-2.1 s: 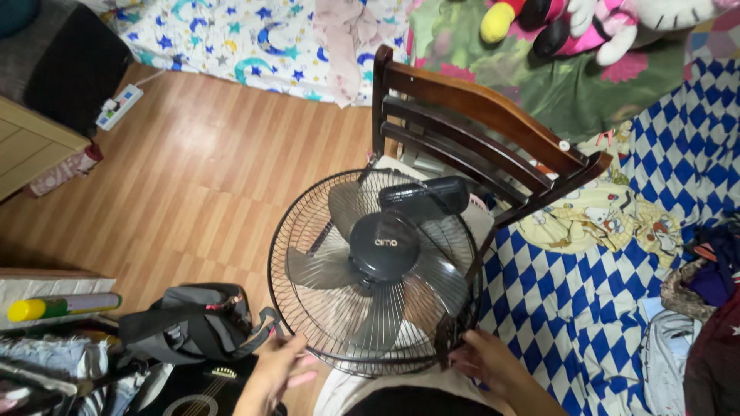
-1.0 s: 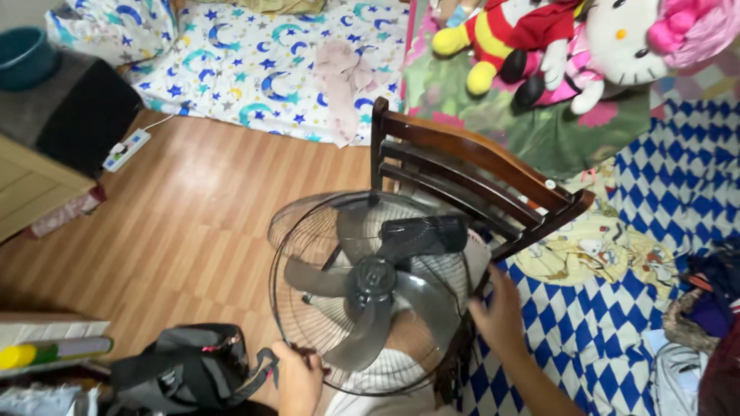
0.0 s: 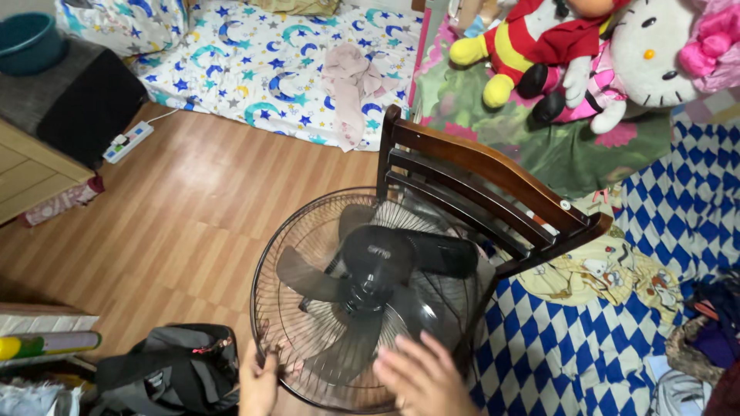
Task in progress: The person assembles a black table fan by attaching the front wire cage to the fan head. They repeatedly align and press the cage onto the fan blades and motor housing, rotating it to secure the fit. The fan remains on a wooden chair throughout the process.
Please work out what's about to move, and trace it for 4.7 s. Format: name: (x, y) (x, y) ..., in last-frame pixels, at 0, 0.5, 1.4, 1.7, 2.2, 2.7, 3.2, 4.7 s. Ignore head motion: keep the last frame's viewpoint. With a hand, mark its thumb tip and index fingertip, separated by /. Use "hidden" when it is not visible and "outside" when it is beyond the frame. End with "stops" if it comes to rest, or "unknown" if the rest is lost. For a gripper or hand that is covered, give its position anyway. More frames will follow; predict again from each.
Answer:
front wire fan cage: (375, 268) (377, 258) (350, 242) (346, 245) (349, 252) (338, 243) (337, 244) (343, 253)
thin black cage rim ring: (361, 300) (365, 267) (354, 256) (355, 259) (351, 252) (349, 260) (348, 262) (339, 255)
black table fan body with blades: (364, 296) (354, 251) (313, 208) (303, 209) (297, 207) (307, 215) (307, 215) (318, 212)
left hand: (276, 348)/(271, 326) (269, 274)/(271, 254) (268, 245)/(276, 245) (264, 248)/(279, 248) (266, 251)/(270, 242) (263, 255)/(263, 254) (260, 261)/(265, 255) (298, 270)/(249, 246)
right hand: (395, 398)/(381, 365) (378, 325)/(385, 274) (341, 259)/(334, 200) (336, 259)/(327, 202) (339, 274)/(329, 216) (338, 276)/(327, 219) (337, 276)/(328, 219) (332, 270)/(335, 225)

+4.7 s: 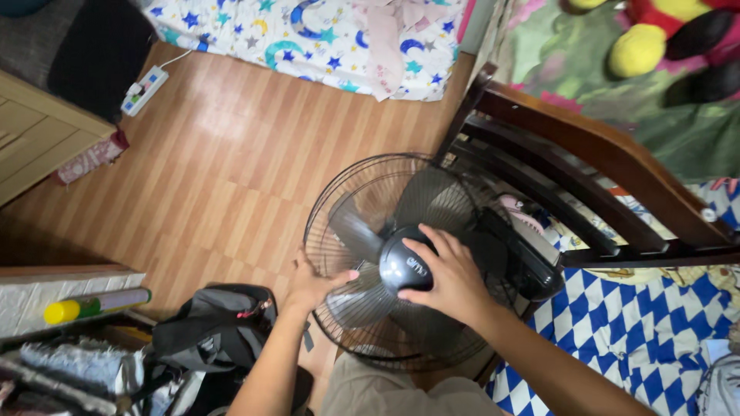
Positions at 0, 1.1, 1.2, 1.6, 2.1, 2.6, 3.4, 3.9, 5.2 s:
front wire fan cage: (409, 263) (403, 268) (404, 266) (408, 265) (407, 260) (404, 252) (412, 260) (413, 257) (420, 239)
thin black cage rim ring: (399, 257) (402, 259) (403, 259) (408, 264) (407, 261) (406, 257) (409, 258) (408, 252) (417, 227)
black table fan body with blades: (405, 259) (410, 259) (411, 257) (416, 258) (415, 255) (411, 248) (413, 254) (409, 251) (417, 228)
left hand: (355, 277)/(296, 244) (338, 277)/(293, 245) (336, 279)/(290, 245) (335, 277)/(288, 244) (332, 269)/(291, 243) (299, 242)/(295, 252) (325, 257)/(305, 233) (321, 192)/(320, 189) (368, 145)/(373, 142)
right hand: (403, 295)/(405, 241) (516, 270)/(494, 280) (536, 265)/(510, 274) (544, 276)/(536, 268) (528, 270)/(529, 263) (528, 257)/(520, 249) (500, 189)/(494, 196) (496, 182)/(491, 192) (489, 164)/(486, 154)

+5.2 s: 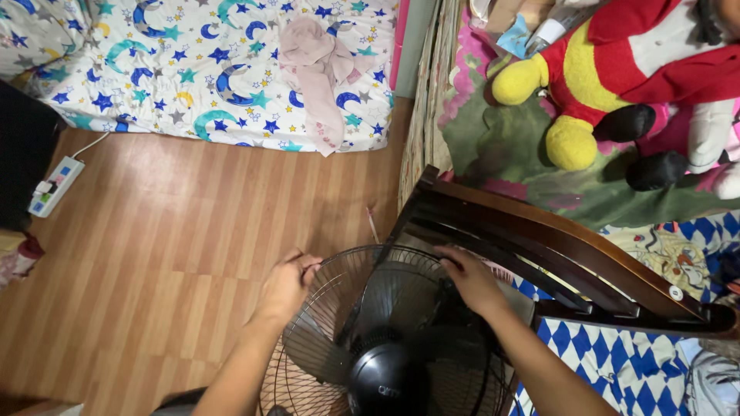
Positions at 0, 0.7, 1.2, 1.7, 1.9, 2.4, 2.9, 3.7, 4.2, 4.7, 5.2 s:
left hand: (312, 268)/(318, 261) (338, 323)/(322, 281) (344, 315)/(330, 272) (336, 318)/(319, 273) (318, 281)/(311, 258) (309, 276)/(312, 270) (311, 274)/(315, 268) (315, 267)/(309, 263) (340, 321)/(311, 267) (341, 315)/(311, 266) (344, 310)/(312, 266)
right hand: (443, 262)/(438, 249) (449, 269)/(449, 258) (454, 263)/(448, 253) (450, 265)/(447, 255) (451, 268)/(448, 260) outside/(369, 346) outside/(364, 366) outside/(361, 360) (475, 272)/(470, 266) (479, 287)/(479, 281) (487, 301)/(484, 296)

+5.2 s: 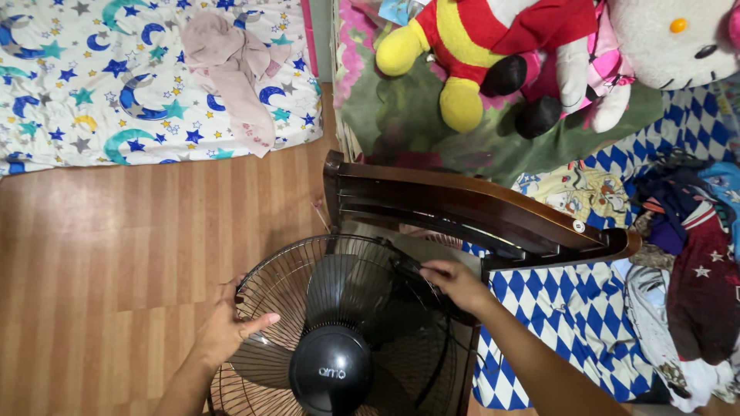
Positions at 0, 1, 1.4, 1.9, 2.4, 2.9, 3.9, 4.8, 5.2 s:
front wire fan cage: (331, 362) (332, 356) (333, 352) (336, 341) (345, 345) (344, 339) (340, 339) (354, 352) (362, 349)
thin black cage rim ring: (335, 347) (334, 342) (335, 341) (335, 349) (344, 355) (341, 356) (334, 358) (344, 356) (348, 355)
black table fan body with blades: (333, 348) (336, 346) (346, 350) (355, 360) (357, 382) (366, 376) (351, 378) (349, 385) (349, 385)
left hand: (278, 316)/(242, 276) (272, 323)/(233, 287) (268, 320)/(226, 292) (269, 307)/(220, 290) (278, 318)/(229, 302) (275, 317)/(232, 299) (226, 312)/(233, 307) (225, 383)/(231, 359) (229, 384)/(231, 363)
right hand: (424, 275)/(423, 269) (451, 386)/(456, 371) (454, 381)/(453, 377) outside/(433, 409) outside outside outside outside outside

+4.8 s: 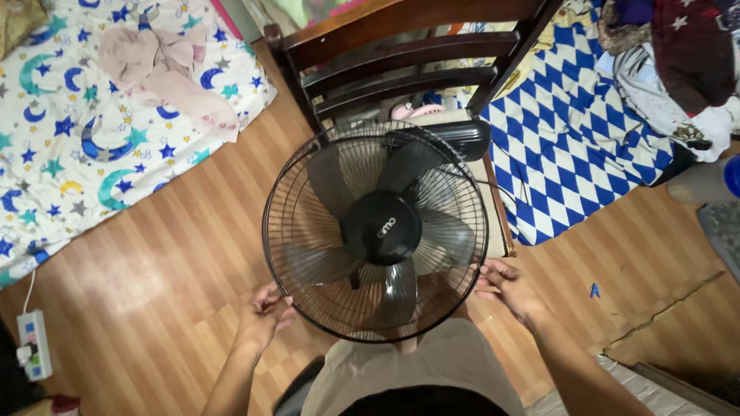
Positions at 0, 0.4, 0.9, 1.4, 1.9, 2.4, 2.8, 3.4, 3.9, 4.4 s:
front wire fan cage: (382, 229) (387, 223) (380, 213) (382, 206) (386, 195) (386, 195) (378, 223) (379, 229) stops
left hand: (289, 299)/(285, 282) (291, 295)/(285, 282) (278, 286)/(276, 276) (292, 262)/(267, 238) (311, 288)/(280, 273) (313, 287)/(266, 254) (280, 275)/(276, 260) (285, 280)/(280, 264) (285, 284)/(285, 273) (286, 282)/(290, 280)
right hand: (487, 271)/(477, 265) (488, 269)/(481, 263) (485, 264)/(483, 257) (485, 268)/(485, 255) (486, 268)/(488, 248) (404, 222)/(406, 158) (385, 253)/(375, 176) (379, 263)/(375, 189) (380, 268)/(373, 194) (376, 270)/(373, 196)

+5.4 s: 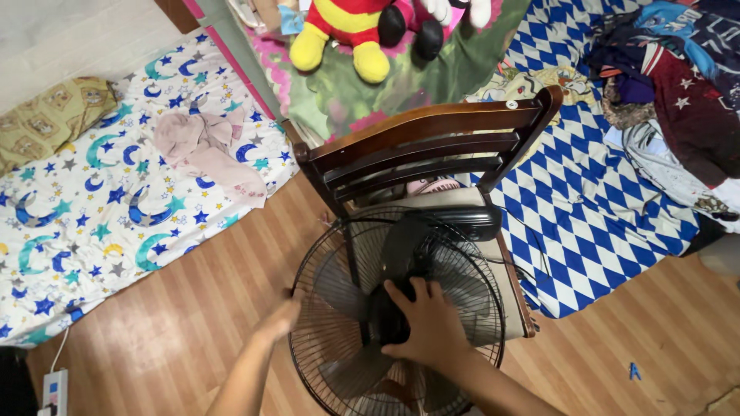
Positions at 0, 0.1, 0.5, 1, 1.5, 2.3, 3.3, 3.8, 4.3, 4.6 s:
front wire fan cage: (397, 312) (398, 309) (398, 311) (399, 308) (395, 305) (392, 311) (389, 303) (389, 299) stops
thin black cage rim ring: (397, 318) (397, 317) (393, 315) (393, 312) (389, 309) (382, 313) (386, 304) (388, 294) (393, 283) (394, 284)
left hand: (301, 284)/(296, 289) (305, 275)/(301, 270) (309, 246)/(316, 239) (326, 227)/(324, 225) (336, 223)/(335, 212) (342, 211)/(341, 219) (387, 204)/(386, 203) (422, 203)/(418, 206) (430, 197)/(431, 200) (431, 199)/(431, 201)
right hand: (387, 353)/(386, 280) (388, 351)/(388, 277) (388, 354)/(387, 276) (386, 353)/(389, 278) (384, 353)/(386, 278) (380, 350)/(381, 280) (379, 310)/(371, 279) (370, 305)/(370, 277) (367, 308)/(370, 278) (383, 290)/(392, 277)

